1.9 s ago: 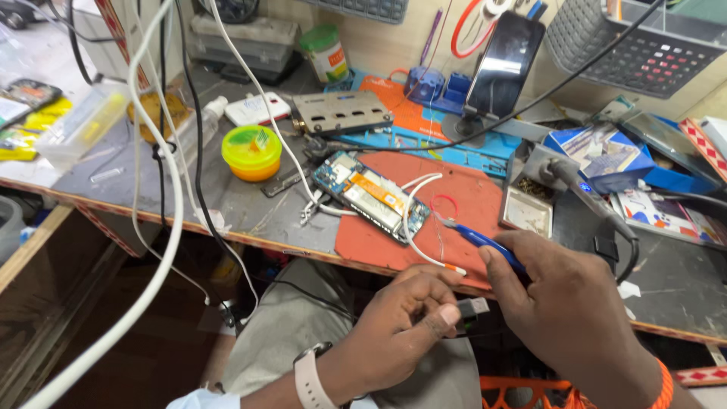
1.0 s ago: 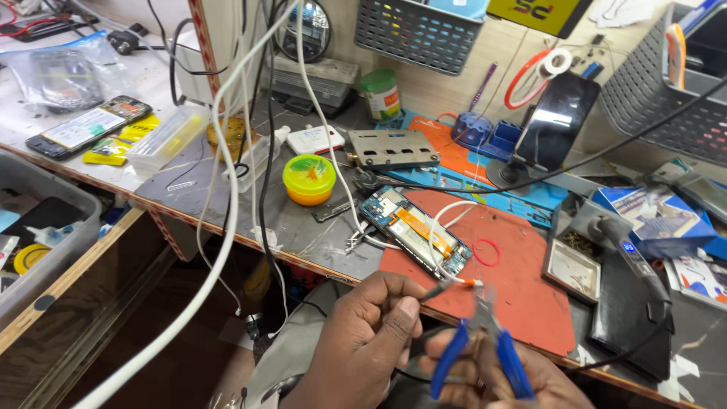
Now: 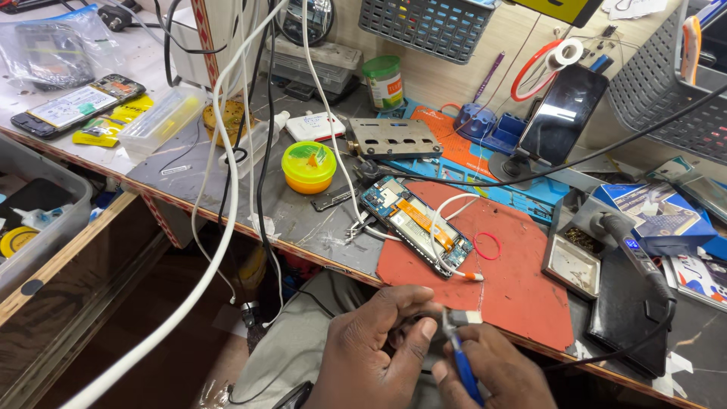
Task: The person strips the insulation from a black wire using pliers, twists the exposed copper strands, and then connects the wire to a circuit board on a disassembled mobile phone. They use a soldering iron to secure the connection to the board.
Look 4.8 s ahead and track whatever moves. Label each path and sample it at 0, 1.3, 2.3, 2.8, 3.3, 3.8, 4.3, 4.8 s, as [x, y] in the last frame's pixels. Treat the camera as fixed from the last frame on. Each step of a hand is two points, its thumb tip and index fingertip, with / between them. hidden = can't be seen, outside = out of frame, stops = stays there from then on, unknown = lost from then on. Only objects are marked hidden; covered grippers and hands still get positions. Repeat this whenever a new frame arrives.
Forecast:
blue-handled cutting pliers: [460, 358] [470, 352] [448, 375] [456, 374] [457, 376] [458, 374] [463, 380] [457, 371]
thin black cable: [436, 318] [409, 331] [410, 361] [427, 350] [428, 346] [430, 345] [434, 357] [427, 345]
black USB plug: [463, 317] [462, 310] [432, 336] [452, 332] [457, 335] [458, 331] [466, 347] [457, 336]
left hand: [425, 325]/[425, 300] [179, 253]/[208, 251] [405, 369]/[400, 368] [419, 356]/[415, 362] [421, 353]/[418, 358] [418, 358]/[420, 362] [422, 363]/[423, 369] [418, 350]/[428, 360]
right hand: [440, 371]/[448, 348] [462, 372]/[466, 341] [437, 395]/[456, 383] [440, 386]/[453, 349] [434, 389]/[438, 352] [443, 400]/[444, 358] [440, 398]/[446, 364] [438, 397]/[441, 348]

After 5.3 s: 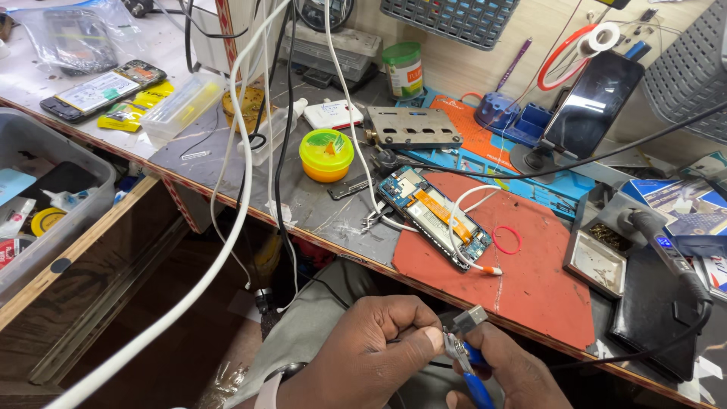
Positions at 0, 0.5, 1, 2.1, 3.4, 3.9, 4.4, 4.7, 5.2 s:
blue-handled cutting pliers: [468, 366] [472, 365] [471, 365] [686, 336] [488, 350] [463, 375] [466, 376] [474, 367] [464, 373]
thin black cable: [443, 331] [440, 334] [440, 334] [401, 317] [443, 295] [453, 327] [456, 329] [454, 325] [444, 305]
black USB plug: [469, 319] [468, 328] [465, 327] hidden [523, 217] stops
left hand: [439, 342]/[443, 350] [431, 343]/[432, 352] [432, 343]/[431, 355] [400, 315]/[398, 329] [429, 311]/[440, 310] [444, 336]/[446, 329] [448, 339]/[449, 332] [436, 337]/[438, 337] [430, 306]/[431, 301]
right hand: [449, 394]/[452, 333] [455, 385]/[472, 348] [457, 390]/[466, 345] [613, 298]/[602, 297] [459, 367]/[461, 350] [439, 384]/[435, 367] [444, 382]/[445, 373] [449, 372]/[453, 367] [437, 386]/[442, 367]

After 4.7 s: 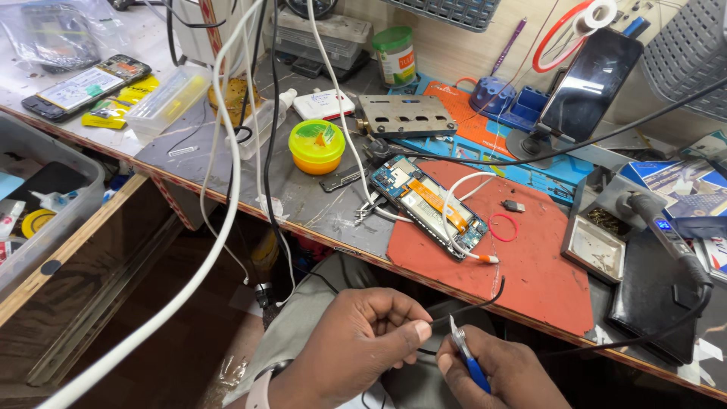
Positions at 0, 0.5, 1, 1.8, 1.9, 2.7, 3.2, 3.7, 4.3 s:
blue-handled cutting pliers: [468, 357] [458, 363] [451, 369] [446, 369] [445, 370] [484, 333] [509, 329] [445, 377] [455, 366]
thin black cable: [445, 316] [434, 296] [401, 180] [436, 191] [434, 192] [430, 321] [449, 349] [374, 305] [450, 316]
white cable with orange tip: [444, 211] [444, 211] [444, 211] [444, 211] [444, 211] [476, 235] [506, 242] [493, 241] [493, 241]
left hand: [427, 329]/[430, 328] [420, 298]/[421, 293] [380, 178]/[384, 167] [419, 187]/[426, 181] [419, 189]/[424, 183] [416, 323]/[402, 304] [426, 360]/[424, 349] [358, 319]/[343, 315] [423, 338]/[414, 337]
right hand: [443, 363]/[447, 358] [431, 377]/[437, 358] [430, 385]/[433, 362] [432, 390]/[434, 357] [433, 391]/[434, 358] [450, 356]/[451, 336] [484, 318]/[469, 319] [427, 390]/[434, 382] [433, 383]/[438, 360]

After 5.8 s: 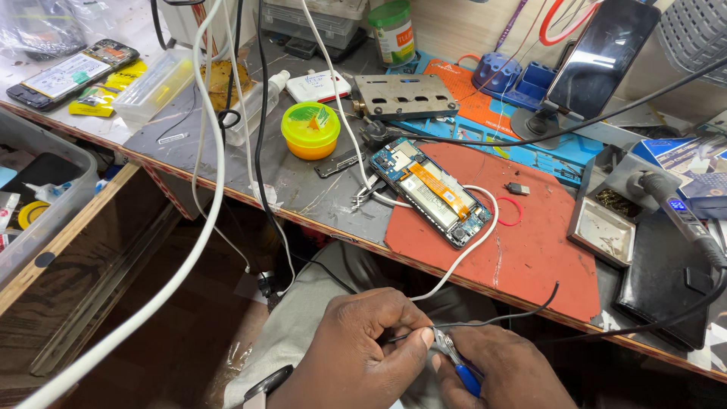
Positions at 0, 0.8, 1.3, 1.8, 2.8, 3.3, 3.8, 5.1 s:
left hand: [422, 338]/[422, 342] [422, 338]/[421, 342] [421, 339]/[416, 343] [422, 342]/[416, 345] [426, 337]/[423, 336] [428, 331]/[427, 335] [430, 335]/[426, 337] [428, 326]/[427, 328]
right hand: [440, 372]/[440, 341] [436, 372]/[440, 342] [439, 374]/[440, 348] [439, 378]/[454, 367] [436, 369]/[447, 354] [441, 371]/[452, 344] stops

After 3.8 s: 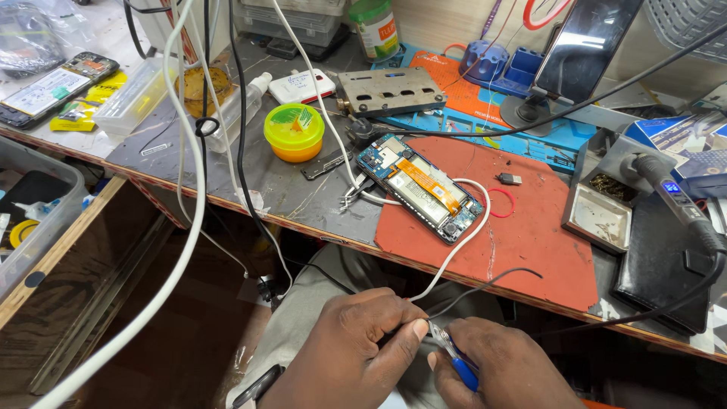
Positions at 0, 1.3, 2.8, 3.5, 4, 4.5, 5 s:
blue-handled cutting pliers: [454, 357] [454, 354] [532, 257] stops
thin black cable: [438, 312] [431, 314] [444, 353] [440, 350] [451, 345] [441, 367] [451, 372]
left hand: [418, 332]/[416, 334] [416, 323]/[416, 325] [421, 366]/[421, 369] [427, 359]/[413, 366] [437, 361]/[422, 369] [430, 383]/[403, 387] [432, 391]/[405, 386]
right hand: [437, 366]/[447, 342] [434, 362]/[449, 343] [452, 369]/[451, 353] [452, 359]/[455, 353] [466, 359]/[484, 369] [451, 380]/[459, 375] [473, 370]/[479, 389]

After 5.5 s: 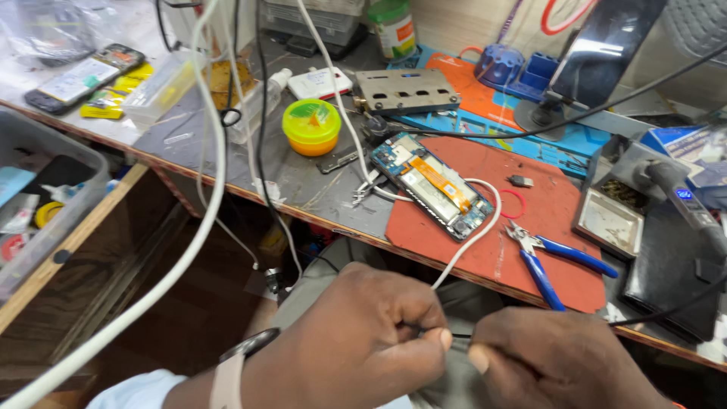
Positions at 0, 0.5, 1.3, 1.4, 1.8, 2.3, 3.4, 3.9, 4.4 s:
thin black cable: [459, 336] [457, 347] [464, 362] [467, 362] [462, 363] [455, 353] [461, 372] [287, 199] [356, 285]
left hand: [437, 349]/[423, 356] [447, 366]/[429, 360] [470, 384]/[437, 379] [472, 386]/[442, 388] [473, 385]/[445, 387] [464, 382]/[444, 386] [439, 370]/[424, 382] [317, 192]/[313, 205] [336, 291]/[334, 298]
right hand: [480, 363]/[483, 347] [463, 372]/[485, 356] [480, 393]/[517, 383] [484, 395]/[526, 384] [479, 392]/[522, 384] [475, 389]/[513, 380] [472, 395]/[511, 385] [499, 389]/[549, 377] [464, 373]/[484, 366]

